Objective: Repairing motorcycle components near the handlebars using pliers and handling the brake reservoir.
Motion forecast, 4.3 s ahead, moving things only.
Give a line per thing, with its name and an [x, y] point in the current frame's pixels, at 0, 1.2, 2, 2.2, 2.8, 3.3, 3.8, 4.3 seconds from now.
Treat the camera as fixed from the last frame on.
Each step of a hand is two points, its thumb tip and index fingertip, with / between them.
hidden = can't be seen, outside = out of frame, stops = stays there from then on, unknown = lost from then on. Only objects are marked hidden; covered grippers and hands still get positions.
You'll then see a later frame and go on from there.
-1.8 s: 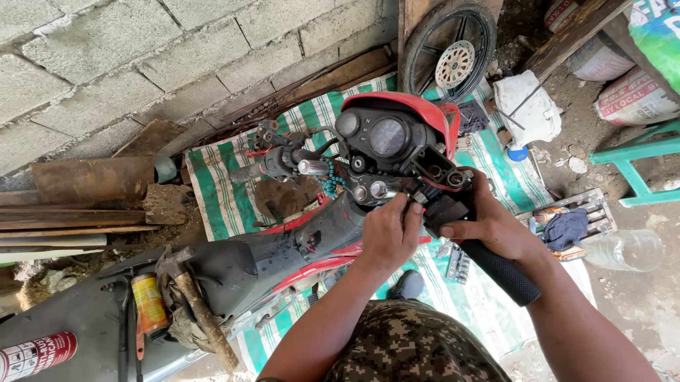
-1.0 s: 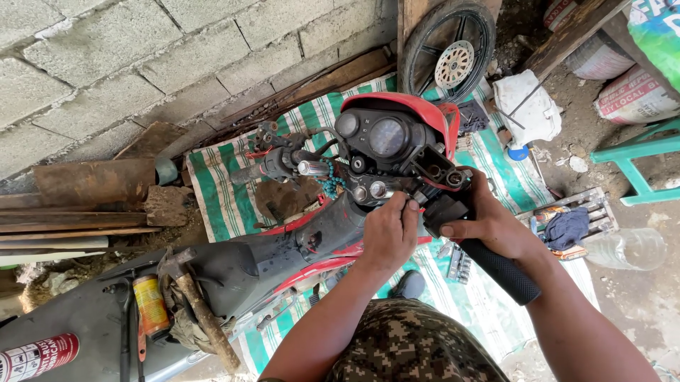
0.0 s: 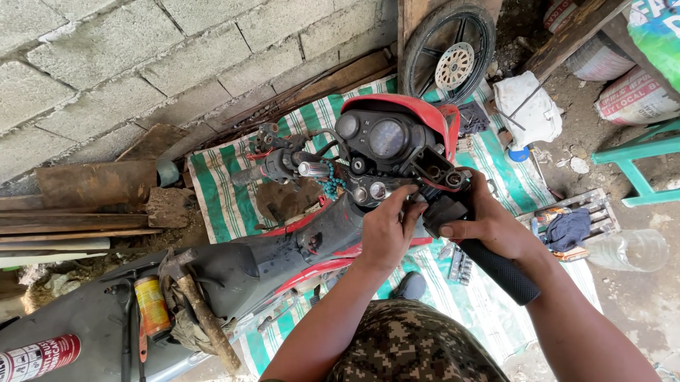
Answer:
small black clamp with bolts: [418, 198] [418, 199] [411, 202] [402, 211] [413, 253] [502, 292] [588, 330] [599, 295]
left hand: [425, 203]/[414, 189] [417, 209]/[409, 206] [408, 210]/[407, 201] [394, 222]/[392, 210] [399, 249]/[404, 242] [451, 280]/[450, 277] [586, 333]/[580, 324] [581, 257]/[579, 270]
right hand: [437, 239]/[451, 174] [438, 240]/[451, 176] [439, 238]/[451, 174] [439, 240]/[456, 170] [489, 206]/[488, 167] [469, 299]/[456, 286] [584, 343]/[569, 318] [602, 303]/[589, 285]

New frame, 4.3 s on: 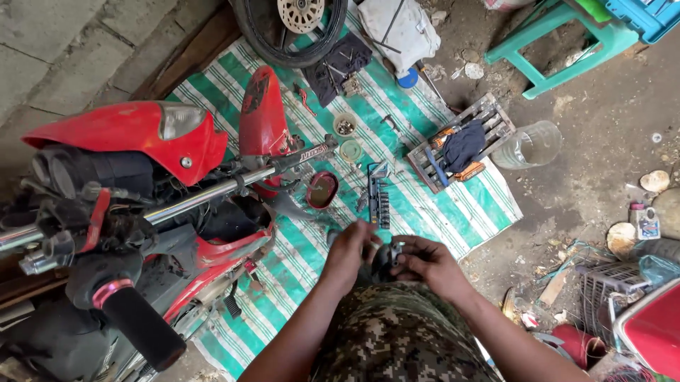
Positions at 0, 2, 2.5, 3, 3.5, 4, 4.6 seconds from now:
small black clamp with bolts: [392, 255] hidden [391, 124] stops
left hand: [364, 222]/[380, 229] [301, 232]/[302, 239] [385, 102]/[398, 94] [297, 275]/[300, 270] [107, 311]/[76, 308] [119, 283]/[63, 260] [118, 283]/[40, 268]
right hand: [400, 260]/[393, 242] [360, 110]/[361, 105] [396, 114]/[395, 117] [378, 76]/[376, 72] [146, 246]/[90, 178] [101, 259]/[83, 189] [90, 226]/[89, 180]

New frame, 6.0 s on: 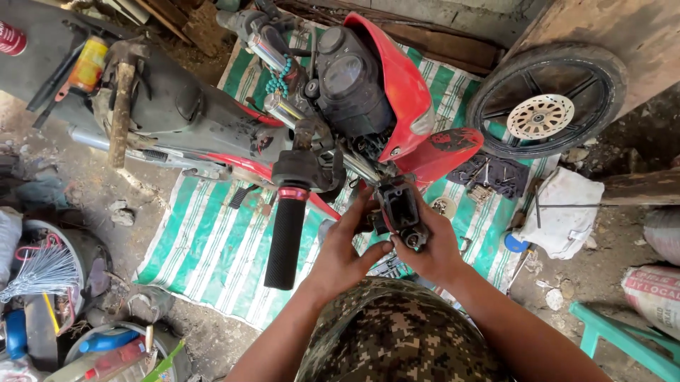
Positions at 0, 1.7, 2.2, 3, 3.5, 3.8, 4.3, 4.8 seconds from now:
black brake master cylinder reservoir: [402, 213] hidden hidden [340, 181] [353, 178] [374, 185] [410, 203] [405, 203]
dark red oval plastic container: hidden hidden hidden [478, 278] [477, 236] [466, 214] [467, 221] [455, 222]
left hand: [389, 245]/[367, 186] [304, 200]/[308, 179] unknown
right hand: [396, 237]/[408, 181] [410, 265]/[409, 265] [378, 228]/[375, 230] [499, 293]/[500, 295] [511, 258]/[513, 257] [507, 232]/[510, 235] [494, 230]/[498, 231] [474, 231]/[473, 230]

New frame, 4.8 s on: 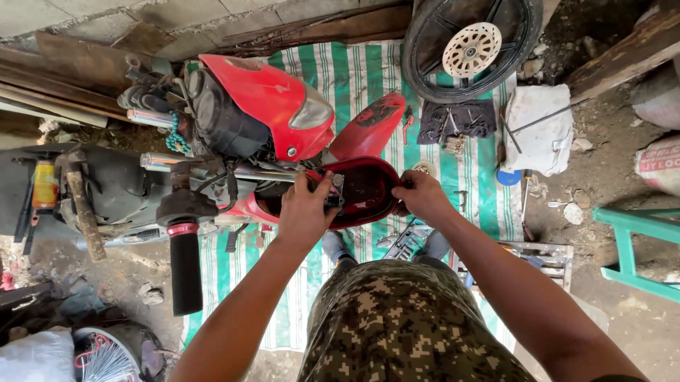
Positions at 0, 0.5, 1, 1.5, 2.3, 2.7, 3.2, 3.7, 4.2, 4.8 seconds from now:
black brake master cylinder reservoir: [330, 191] [329, 198] [325, 213] [325, 211] [319, 209] [324, 208] [326, 206] [315, 215] stops
dark red oval plastic container: [359, 192] [356, 194] [348, 211] [350, 210] [350, 209] [350, 209] [349, 212] [350, 217] stops
left hand: [336, 209]/[330, 175] [334, 214]/[329, 182] [328, 231]/[327, 204] [327, 228]/[326, 202] [316, 228]/[309, 201] [309, 207]/[305, 203] [306, 209]/[303, 202] [293, 214]/[292, 207] [302, 217]/[301, 209] [310, 226]/[299, 204]
right hand: [394, 191]/[397, 190] [389, 194]/[393, 192] [378, 211]/[385, 206] [380, 212]/[386, 209] [382, 211]/[387, 210] [382, 211]/[388, 210] [382, 213]/[388, 212] [383, 217]/[388, 217] [388, 221]/[394, 219] [390, 221]/[396, 220]

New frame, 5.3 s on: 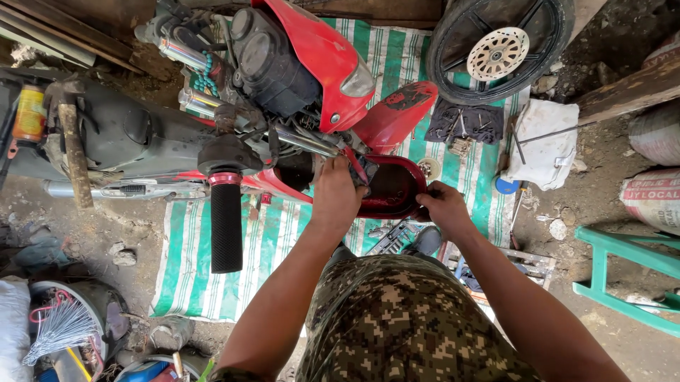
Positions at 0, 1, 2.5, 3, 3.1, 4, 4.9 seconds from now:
black brake master cylinder reservoir: [359, 172] [348, 188] [353, 183] [352, 183] [353, 184] [353, 184] [348, 187]
dark red oval plastic container: [387, 187] [398, 176] [380, 134] [382, 133] [385, 134] [386, 136] [381, 132]
left hand: [365, 190]/[346, 165] [331, 205]/[326, 181] [337, 200]/[331, 175] [336, 201]/[332, 175] [337, 201]/[332, 176] [338, 201]/[331, 175] [330, 202]/[326, 177]
right hand: [416, 195]/[422, 196] [429, 194]/[433, 196] [398, 156]/[400, 162] [405, 150]/[409, 155] [406, 154]/[411, 157] [403, 146]/[420, 153] [403, 132]/[409, 129]

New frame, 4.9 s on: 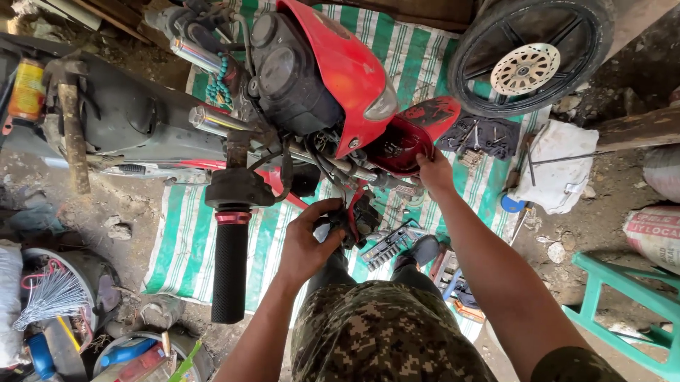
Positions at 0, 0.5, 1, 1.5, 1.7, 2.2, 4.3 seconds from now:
dark red oval plastic container: [397, 146] [389, 137] [387, 137] [387, 139] [389, 139] [423, 157] [390, 189]
left hand: [341, 231]/[339, 203] [343, 233]/[339, 205] [348, 231]/[343, 204] [348, 234]/[341, 203] [348, 234]/[341, 201] [348, 229]/[336, 196] [396, 271]/[396, 268]
right hand: [421, 151]/[427, 146] [409, 130]/[411, 130] [399, 136]/[408, 131] [396, 137]/[408, 132] [402, 135]/[409, 132] [457, 163]/[459, 158] [406, 241]/[406, 238]

